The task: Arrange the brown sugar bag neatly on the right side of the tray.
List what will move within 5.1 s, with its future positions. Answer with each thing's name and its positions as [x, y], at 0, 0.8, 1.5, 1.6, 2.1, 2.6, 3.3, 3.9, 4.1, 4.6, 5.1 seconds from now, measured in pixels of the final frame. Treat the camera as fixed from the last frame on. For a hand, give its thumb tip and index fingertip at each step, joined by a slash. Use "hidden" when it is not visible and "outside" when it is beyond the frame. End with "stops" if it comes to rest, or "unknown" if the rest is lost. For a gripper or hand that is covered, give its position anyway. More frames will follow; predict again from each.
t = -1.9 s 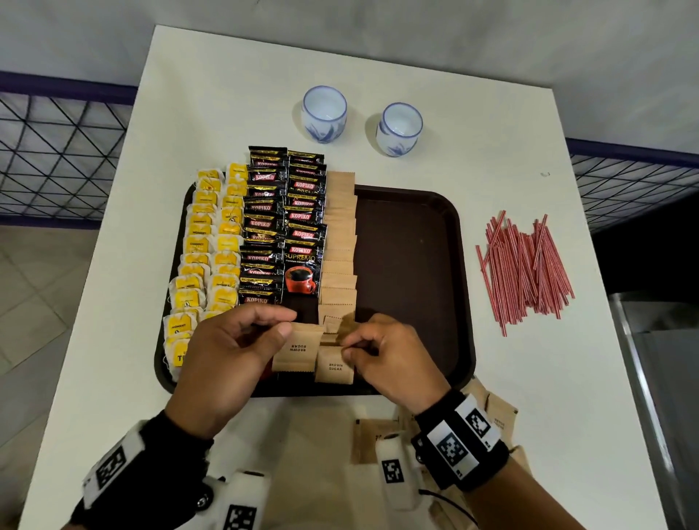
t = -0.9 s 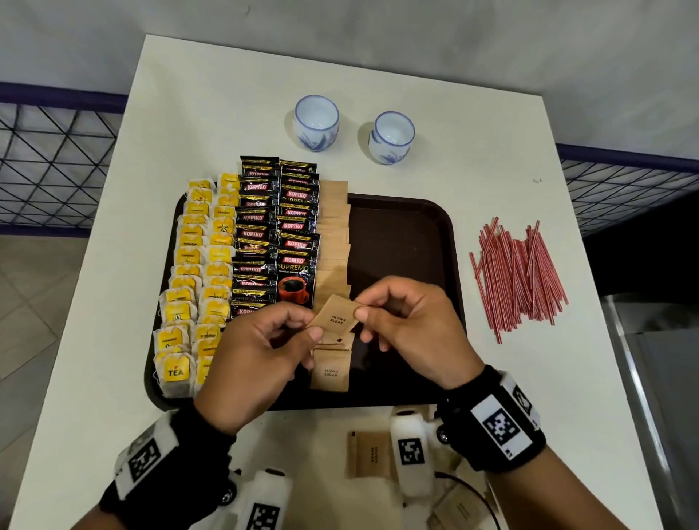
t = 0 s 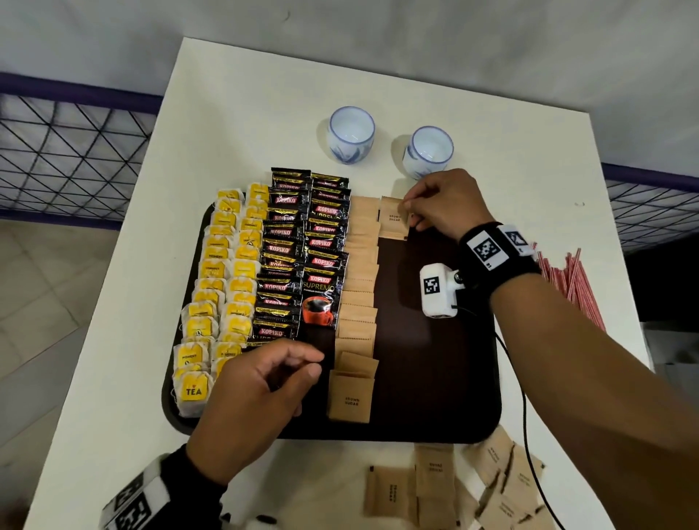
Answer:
bunch of brown sugar packets: hidden [518, 516] [536, 529] [531, 523] [525, 499] [601, 473] [451, 340] [416, 331] [408, 327] [370, 301] [358, 323]
brown sugar packet: hidden hidden hidden hidden hidden hidden hidden [425, 328] [420, 330] [432, 264] [400, 234]
left hand: [315, 368]/[324, 354] [355, 402]/[369, 391] [448, 507]/[460, 481] [449, 504]/[458, 476] [434, 486]/[448, 467] [440, 447]/[454, 421] [420, 351]/[426, 312] [401, 340]/[404, 308] [395, 339]/[400, 306] [355, 311]/[357, 285] [344, 338]/[349, 308]
right hand: [413, 209]/[408, 207] [502, 329]/[506, 324] [491, 524]/[518, 447] [496, 518]/[500, 451] [479, 498]/[489, 443] [539, 450]/[548, 442] [440, 334]/[452, 308] [419, 329]/[422, 307] [411, 331]/[428, 325] [443, 265]/[449, 260] [414, 231]/[418, 230]

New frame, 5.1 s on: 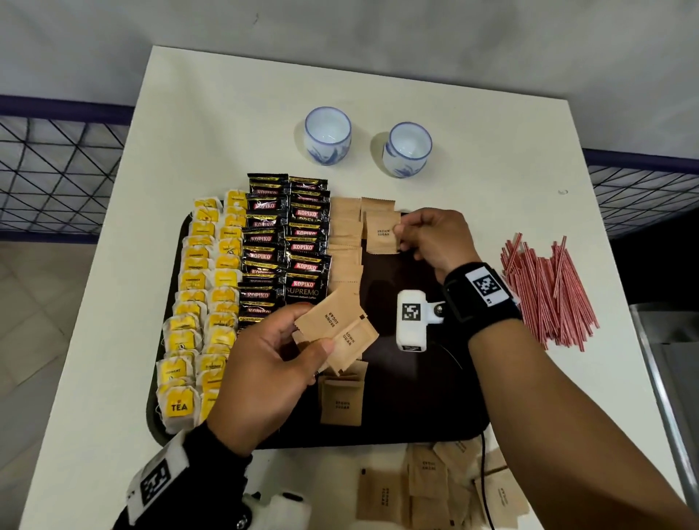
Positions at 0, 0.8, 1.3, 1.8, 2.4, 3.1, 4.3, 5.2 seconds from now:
bunch of brown sugar packets: [336, 329] [343, 333] [343, 327] [367, 330] [329, 318] [329, 336] [356, 324] [340, 315]
brown sugar packet: [382, 233] [379, 224] [377, 224] [383, 212] stops
brown sugar packet: hidden hidden hidden [365, 308] [411, 255] [381, 237] [383, 224] [383, 224]
brown sugar packet: hidden hidden hidden hidden hidden hidden [374, 314] [388, 250]
left hand: [329, 343]/[331, 312] [337, 348]/[338, 318] [336, 340]/[338, 313] [361, 335]/[367, 315] [332, 323]/[331, 291] [332, 345]/[331, 312] [356, 325]/[355, 304] [326, 323]/[335, 311]
right hand: [397, 229]/[400, 228] [394, 219]/[395, 222] [399, 215]/[400, 222] [362, 318]/[350, 290] [419, 249]/[419, 242] [395, 238]/[397, 236] [370, 323]/[367, 289] [404, 240]/[402, 236]

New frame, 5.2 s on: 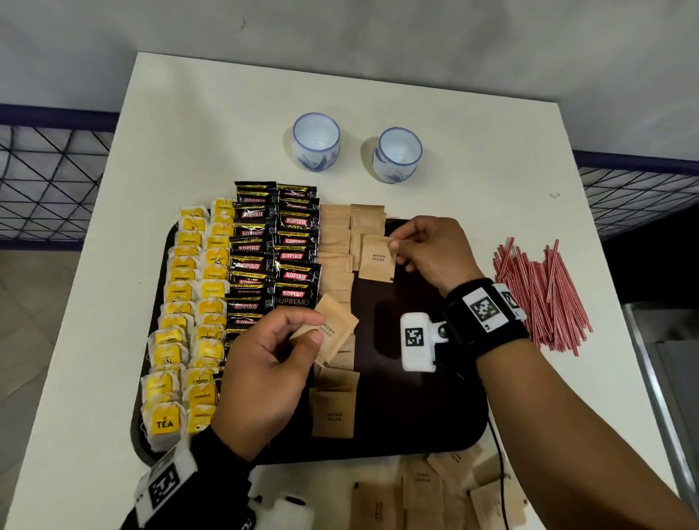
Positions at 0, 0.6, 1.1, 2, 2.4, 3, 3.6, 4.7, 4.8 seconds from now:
brown sugar packet: hidden hidden [355, 310] [369, 266] [367, 260] stops
bunch of brown sugar packets: hidden hidden hidden hidden [472, 494] [462, 504] [452, 480] [478, 499] [473, 496]
left hand: [315, 334]/[325, 323] [313, 329]/[326, 313] [349, 335]/[343, 326] [327, 353]/[328, 346] [369, 421]/[380, 405] outside/[415, 483] outside/[431, 507] outside/[428, 491] [439, 519]/[439, 457]
right hand: [395, 246]/[394, 243] [382, 238]/[387, 235] [371, 308]/[374, 298] [389, 258]/[393, 258] [503, 398]/[507, 396] outside/[472, 461] [441, 517]/[468, 459] [489, 505]/[497, 466] [481, 498]/[482, 455]

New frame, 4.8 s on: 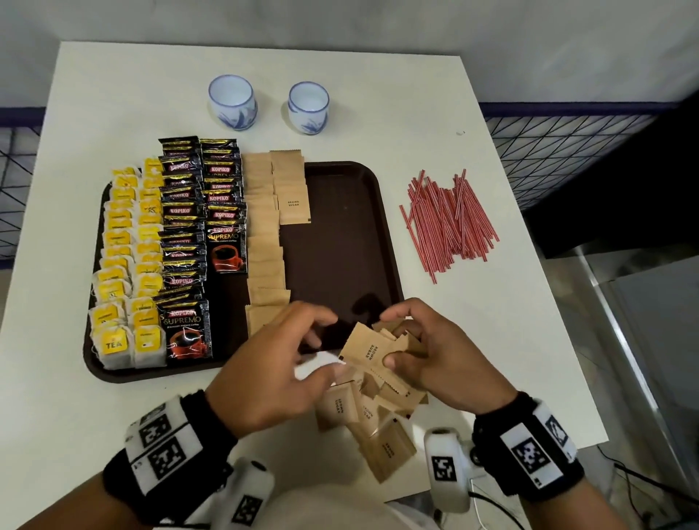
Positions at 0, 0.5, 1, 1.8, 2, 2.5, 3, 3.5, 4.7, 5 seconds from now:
bunch of brown sugar packets: [382, 361] [326, 324] [298, 296] [274, 269] [250, 258] [243, 273] [252, 276] [258, 259] [252, 273] [258, 279]
brown sugar packet: hidden hidden hidden [283, 277] [294, 245] [292, 208] [288, 210] [263, 182] stops
left hand: [344, 369]/[341, 324] [309, 308]/[327, 307] [283, 284]/[291, 268] [262, 260]/[266, 246] [240, 251]/[241, 234] [229, 266]/[230, 246] [232, 268]/[238, 250] [242, 251]/[247, 234] [235, 273]/[236, 254] [241, 279]/[243, 261]
right hand: [387, 358]/[382, 322] [318, 307]/[325, 273] [304, 267]/[318, 258] [299, 279]/[291, 255] [318, 248]/[311, 242] [311, 208]/[315, 204] [305, 208]/[311, 208] [284, 209]/[293, 208] [317, 209]/[314, 205] [307, 208]/[307, 205]

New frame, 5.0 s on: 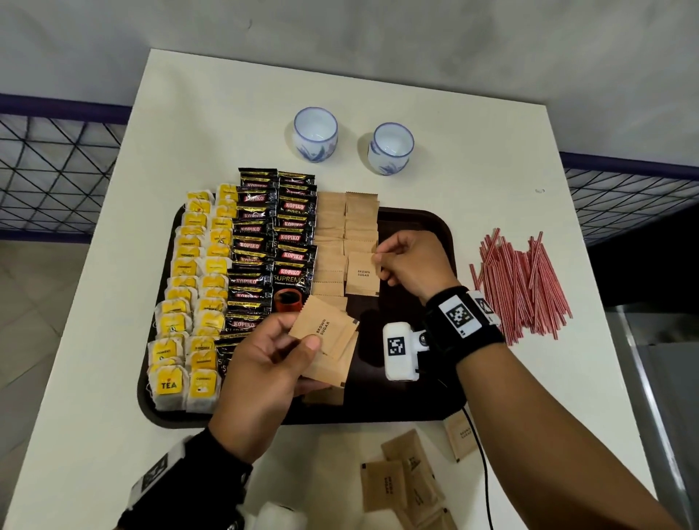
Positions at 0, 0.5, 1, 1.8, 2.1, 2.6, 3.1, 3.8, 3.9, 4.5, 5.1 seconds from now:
bunch of brown sugar packets: [327, 340] [331, 338] [350, 334] [329, 347] [333, 350] [336, 337] [344, 319] hidden hidden hidden hidden
brown sugar packet: [364, 274] [361, 274] [362, 260] [362, 260] [362, 260] [362, 260] hidden hidden hidden hidden hidden
brown sugar packet: hidden hidden [349, 310] [367, 281] [360, 283] [359, 284] [361, 271] [361, 271] [361, 271] [361, 271] hidden
brown sugar packet: hidden hidden hidden hidden hidden hidden [361, 321] [361, 295] [360, 294] [359, 294] [363, 283]
brown sugar packet: hidden hidden hidden hidden hidden hidden hidden [317, 332] [318, 332] [326, 331] [359, 313]
left hand: [312, 340]/[316, 321] [317, 336]/[321, 317] [339, 326]/[343, 310] [320, 355]/[320, 311] [324, 358]/[324, 315] [329, 341]/[323, 304] [341, 327]/[334, 295] [311, 334]/[313, 303] [312, 334]/[313, 303] [316, 327]/[324, 301] [331, 318]/[333, 290]
right hand: [377, 258]/[379, 256] [378, 252]/[378, 246] [355, 327]/[358, 302] [382, 277]/[383, 276] [372, 277]/[376, 282] [375, 268]/[381, 276] [373, 315]/[372, 310] [375, 286]/[377, 286] [374, 284]/[376, 284] [377, 276]/[376, 277] [376, 305]/[375, 302]

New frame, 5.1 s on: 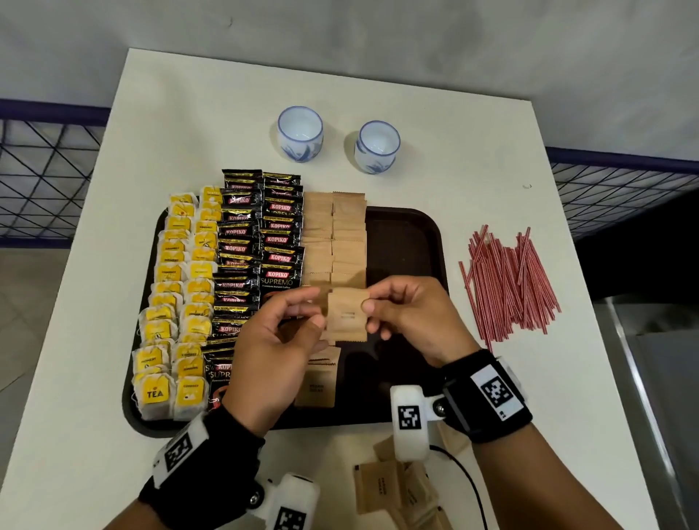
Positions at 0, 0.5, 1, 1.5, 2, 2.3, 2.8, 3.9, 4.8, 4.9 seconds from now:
brown sugar packet: [347, 315] [328, 318] [339, 341] [358, 310] [352, 310] stops
brown sugar packet: [452, 434] [452, 434] [452, 434] [452, 434] [452, 434] [464, 441] [497, 521] [453, 525] [360, 400] [356, 389]
bunch of brown sugar packets: [395, 487] [395, 487] [395, 487] [395, 487] [395, 487] [407, 501] [424, 525] [391, 485] [327, 379] [318, 375]
left hand: [319, 320]/[320, 292] [321, 320]/[332, 301] [351, 338]/[345, 309] [299, 373]/[304, 362] [335, 439]/[349, 418] [377, 495]/[403, 445] [406, 513]/[448, 489] [382, 490]/[400, 469] [336, 376]/[339, 353] [324, 369]/[325, 348]
right hand: [365, 306]/[364, 303] [352, 329]/[357, 317] [347, 340]/[345, 337] [376, 310]/[375, 312] [447, 365]/[449, 363] [451, 469]/[464, 400] [488, 508]/[487, 508] [449, 515]/[448, 512] [367, 379]/[369, 377] [367, 370]/[371, 366]

